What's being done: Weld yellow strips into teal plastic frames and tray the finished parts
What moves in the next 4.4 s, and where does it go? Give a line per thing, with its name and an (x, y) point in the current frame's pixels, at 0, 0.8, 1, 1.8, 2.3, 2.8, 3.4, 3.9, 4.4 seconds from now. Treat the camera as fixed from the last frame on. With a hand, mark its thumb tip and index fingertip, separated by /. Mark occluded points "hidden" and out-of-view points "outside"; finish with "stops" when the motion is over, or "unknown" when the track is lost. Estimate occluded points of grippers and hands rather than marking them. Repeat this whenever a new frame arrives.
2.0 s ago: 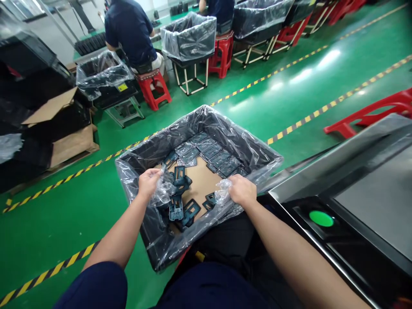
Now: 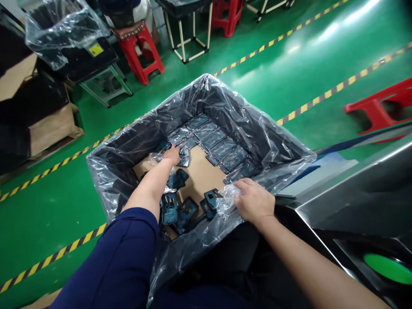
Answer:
clear plastic wrap: (158, 160) (171, 166) (181, 172) (175, 175) (171, 178) (165, 182) (158, 191) (151, 194) (147, 198)
teal plastic frame: (183, 157) (184, 175) (182, 178) (181, 169) (180, 163) (166, 188) (170, 201) stops
left hand: (179, 159)/(179, 149) (194, 159)/(190, 157) (190, 157)/(187, 155) unknown

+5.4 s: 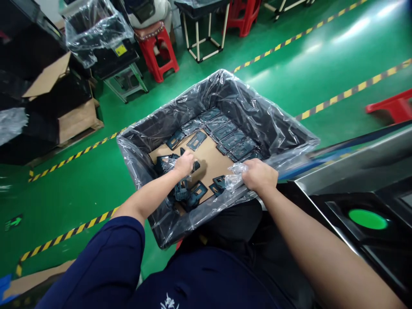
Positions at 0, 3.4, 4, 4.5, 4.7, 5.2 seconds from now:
clear plastic wrap: (170, 164) (186, 157) (173, 168) (185, 220) (207, 231) (245, 287)
clear plastic wrap: (235, 176) (235, 177) (236, 176) (236, 191) (253, 216) hidden
left hand: (195, 159)/(195, 162) (193, 139)/(193, 139) (177, 146)/(179, 148) (202, 191)/(200, 191) (211, 200)/(211, 199) (253, 260)/(244, 253)
right hand: (248, 170)/(243, 170) (247, 171)/(243, 170) (247, 170)/(242, 164) (245, 191)/(243, 178) (252, 220)/(254, 204) (235, 294)/(254, 260)

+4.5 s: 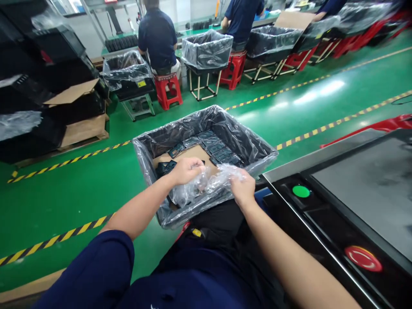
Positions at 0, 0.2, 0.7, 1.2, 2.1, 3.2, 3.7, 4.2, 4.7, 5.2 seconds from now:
clear plastic wrap: (190, 188) (205, 193) (230, 233) (260, 243) (238, 242) (244, 260) (245, 259) (238, 248) (236, 251) (235, 237)
clear plastic wrap: (225, 177) (235, 188) hidden hidden hidden hidden hidden hidden hidden hidden
left hand: (204, 166)/(201, 168) (209, 169)/(209, 171) (234, 204)/(230, 207) (273, 275)/(255, 239) (248, 244)/(249, 238) (250, 267)/(261, 254) (253, 264)/(260, 247) (250, 247)/(249, 241) (247, 249)/(246, 244) (246, 231)/(244, 227)
right hand: (231, 176)/(230, 169) (235, 190)/(236, 181) (223, 241)/(237, 219) unknown

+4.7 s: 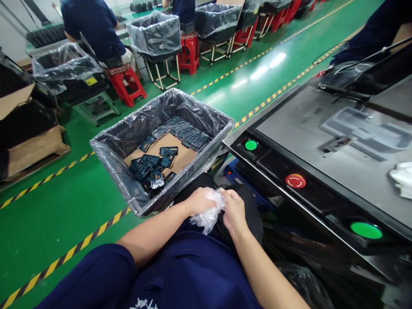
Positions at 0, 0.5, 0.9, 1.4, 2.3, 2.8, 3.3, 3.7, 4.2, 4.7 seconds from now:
clear plastic wrap: (209, 211) (208, 201) (211, 203) (210, 193) (212, 185) (219, 185) (218, 188) (231, 196) (293, 253) hidden
left hand: (217, 206)/(215, 202) (215, 192)/(214, 189) (219, 192)/(219, 189) (210, 183)/(211, 184) (211, 186)/(213, 184) (217, 193)/(218, 190) (208, 191)/(208, 185) (224, 208)/(226, 195) (217, 194)/(216, 187) (214, 191)/(212, 185)
right hand: (220, 188)/(225, 199) (211, 199)/(209, 191) (217, 194)/(218, 194) (213, 198)/(210, 188) (208, 196)/(210, 184) (221, 193)/(224, 188) (209, 204)/(209, 197) (220, 207)/(226, 192) (279, 256)/(279, 245) (276, 270)/(277, 275)

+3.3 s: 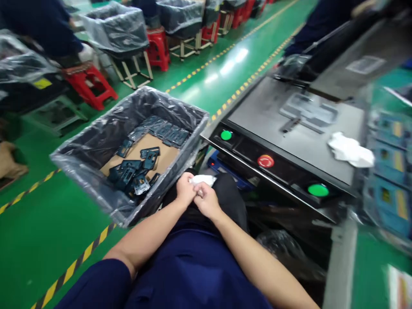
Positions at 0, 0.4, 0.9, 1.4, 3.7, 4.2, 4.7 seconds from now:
clear plastic wrap: (203, 180) (215, 186) (272, 222) hidden hidden hidden hidden
left hand: (194, 185)/(193, 179) (210, 197)/(211, 185) (203, 186)/(201, 180) (199, 184)/(197, 179) (195, 181)/(193, 178) stops
right hand: (197, 197)/(195, 190) (207, 198)/(210, 182) (261, 228)/(260, 219) (261, 241)/(263, 244) unknown

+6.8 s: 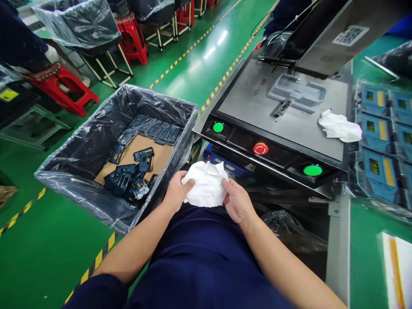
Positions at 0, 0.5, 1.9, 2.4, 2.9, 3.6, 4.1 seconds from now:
white tissue: (206, 184) (208, 185) (206, 189) (201, 186) (201, 187) (200, 186) (209, 195)
left hand: (195, 177)/(191, 174) (197, 181)/(189, 170) (200, 183)/(193, 169) (191, 174)/(185, 163) (188, 176)/(188, 167) (194, 186)/(190, 168) (181, 178)/(179, 184)
right hand: (222, 178)/(223, 184) (222, 179)/(224, 185) (214, 179)/(210, 182) (218, 178)/(218, 170) (209, 187)/(208, 181) (214, 189)/(212, 176) (235, 186)/(242, 195)

